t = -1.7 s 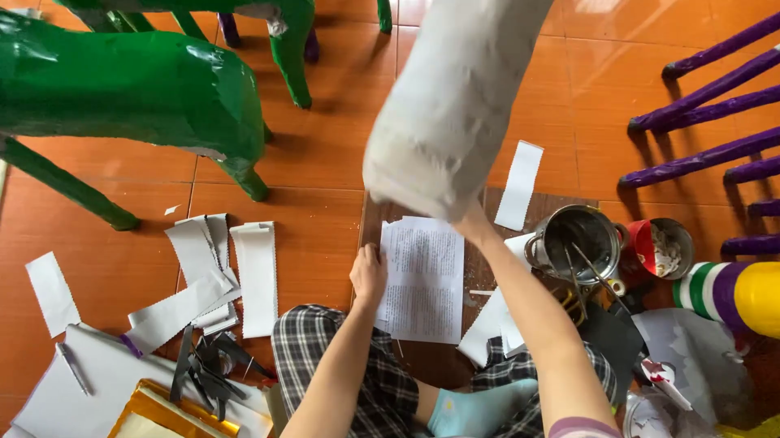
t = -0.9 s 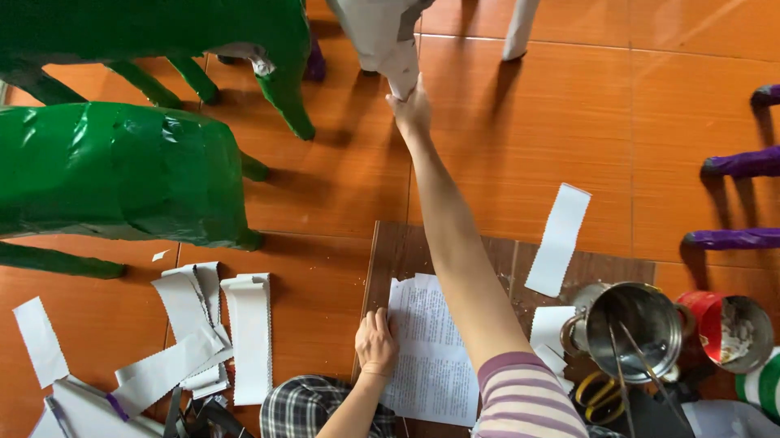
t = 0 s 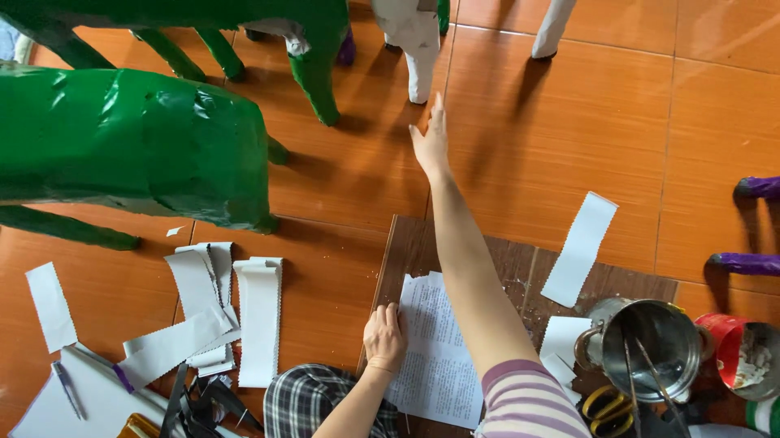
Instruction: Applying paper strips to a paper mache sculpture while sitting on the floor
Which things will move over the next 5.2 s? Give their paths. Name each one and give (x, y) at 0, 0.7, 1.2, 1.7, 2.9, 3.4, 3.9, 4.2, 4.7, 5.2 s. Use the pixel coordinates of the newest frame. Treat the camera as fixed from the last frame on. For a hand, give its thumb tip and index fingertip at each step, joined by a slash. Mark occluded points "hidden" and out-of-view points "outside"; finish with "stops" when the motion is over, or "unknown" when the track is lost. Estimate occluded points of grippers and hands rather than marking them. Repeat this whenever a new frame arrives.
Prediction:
bamboo horse frame partly covered in grey paper: hidden hidden hidden hidden outside outside outside outside (509, 335) (480, 287)
left hand: (402, 312)/(396, 307) (410, 314)/(396, 303) (450, 420)/(456, 415) outside outside outside outside outside/(456, 437) (356, 414)/(328, 402) (356, 377)/(336, 354)
right hand: (413, 123)/(443, 91) outside outside outside outside outside unknown

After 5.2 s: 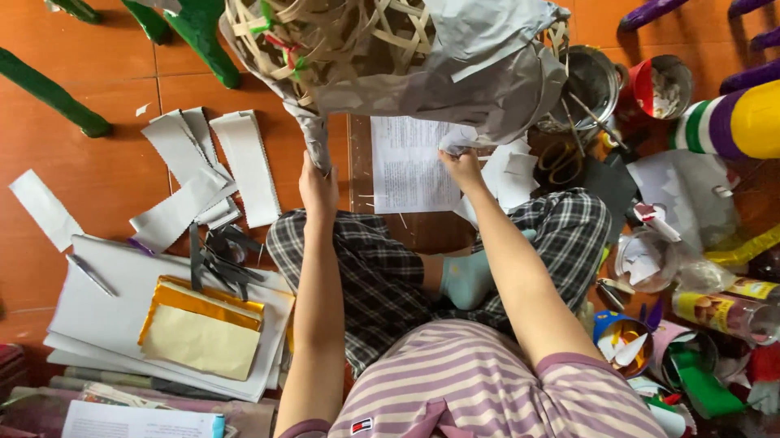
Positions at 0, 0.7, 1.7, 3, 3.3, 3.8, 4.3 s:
bamboo horse frame partly covered in grey paper: (420, 67) (422, 59) (445, 72) (391, 81) (369, 79) (376, 86) (372, 73)
left hand: (335, 165)/(312, 148) (338, 172)/(312, 149) (313, 144)/(297, 118) (284, 152)/(266, 134) (263, 152)/(245, 141) (302, 154)/(281, 123) (402, 196)/(399, 188)
right hand: (437, 156)/(445, 144) (444, 146)/(455, 138) (432, 202)/(432, 198) (405, 190)/(412, 179) (394, 170)/(403, 165) (400, 179)/(413, 175) (404, 224)/(416, 201)

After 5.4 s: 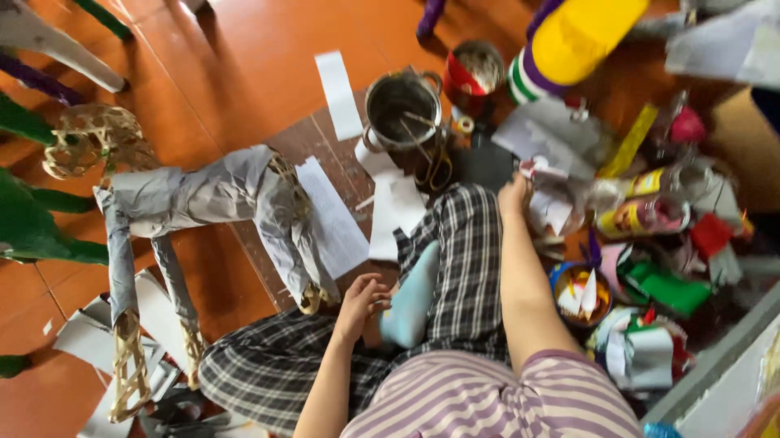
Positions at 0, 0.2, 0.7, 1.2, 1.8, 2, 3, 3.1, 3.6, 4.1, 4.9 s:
dark grey paper sheet: (487, 168) (487, 168) (487, 168) (503, 162) (496, 174) (452, 200) (370, 264) (373, 273) (377, 270) (379, 283) (305, 301)
dark grey paper sheet: hidden hidden hidden hidden hidden hidden hidden hidden (441, 198) (541, 157) (496, 175)
left hand: (374, 281)/(380, 276) (379, 280)/(383, 274) (384, 275)/(389, 269) (381, 275)/(385, 268) (378, 276)/(382, 273) (372, 277)/(378, 271) (366, 275)/(355, 267) (373, 277)/(369, 268) (355, 276)/(357, 271) (361, 284)/(338, 267) (298, 324)/(271, 311)
right hand: (510, 177)/(511, 175) (508, 187)/(523, 181) (524, 183)/(534, 182) (537, 172)/(538, 173) (531, 170)/(532, 177) (456, 207)/(456, 213) (401, 249)/(397, 237) (370, 277)/(371, 258) (462, 202)/(459, 203) (551, 184)/(583, 179) (357, 267)/(347, 248)

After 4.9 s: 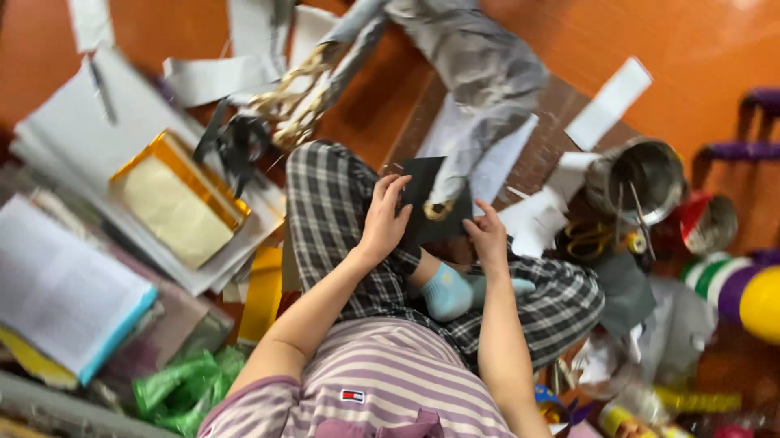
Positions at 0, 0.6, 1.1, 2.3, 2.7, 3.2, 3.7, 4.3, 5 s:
dark grey paper sheet: (433, 201) (436, 185) (438, 185) (479, 216) stops
long white paper strip: hidden hidden hidden (344, 221) (433, 263) (518, 353) (522, 409) (515, 408) (483, 341)
left hand: (409, 207)/(411, 177) (283, 122)/(284, 119) (290, 126)/(278, 120) (306, 222)/(294, 212) (392, 309)/(388, 316) (449, 299)/(469, 292) (461, 354)/(486, 341) (472, 372)/(497, 368) (436, 279)/(449, 271)
right hand: (465, 221)/(476, 201) (490, 207)/(493, 201) (485, 209)/(485, 203) (423, 251)/(424, 242) (444, 280)/(444, 256) (513, 343)/(501, 313) (586, 418)/(565, 413) outside (506, 265)/(511, 257)

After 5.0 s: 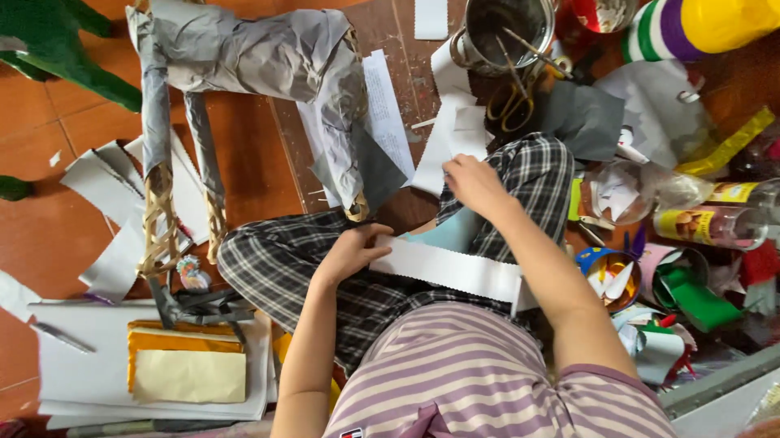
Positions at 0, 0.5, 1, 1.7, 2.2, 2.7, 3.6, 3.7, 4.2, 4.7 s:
dark grey paper sheet: (369, 173) (370, 167) (369, 195) (356, 218) (342, 215) (332, 218) (347, 216) (351, 218) (360, 219) (360, 210)
left hand: (389, 248)/(396, 232) (342, 201)/(321, 187) (339, 200)/(306, 186) (314, 208)/(337, 202) (332, 211)/(342, 204) (341, 213)/(330, 197) (334, 180)/(325, 170) (335, 176)/(324, 166) (354, 174)/(322, 160) (358, 168)/(349, 161)
right hand: (445, 181)/(444, 171) (397, 170)/(399, 162) (405, 174)/(400, 167) (381, 202)/(384, 172) (394, 251)/(355, 212) (355, 192)/(363, 192) (342, 185)/(352, 182) (341, 185)/(353, 182) (355, 177)/(359, 183) (413, 240)/(410, 221)

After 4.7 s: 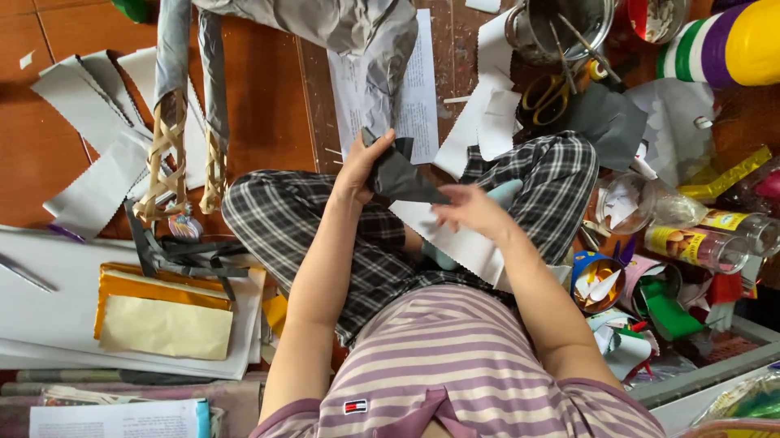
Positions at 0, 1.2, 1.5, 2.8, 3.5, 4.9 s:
dark grey paper sheet: (400, 174) (390, 163) (389, 159) (380, 168) (382, 162) (381, 176)
left hand: (395, 129)/(378, 121) (402, 122)/(385, 116) (408, 120)/(389, 112) (374, 111)/(388, 133) (380, 114)/(387, 135) (384, 130)/(381, 149)
right hand: (434, 214)/(433, 195) (390, 178)/(396, 148) (394, 155)/(406, 129) (376, 136)/(387, 136) (426, 214)/(429, 188) (448, 187)/(443, 178)

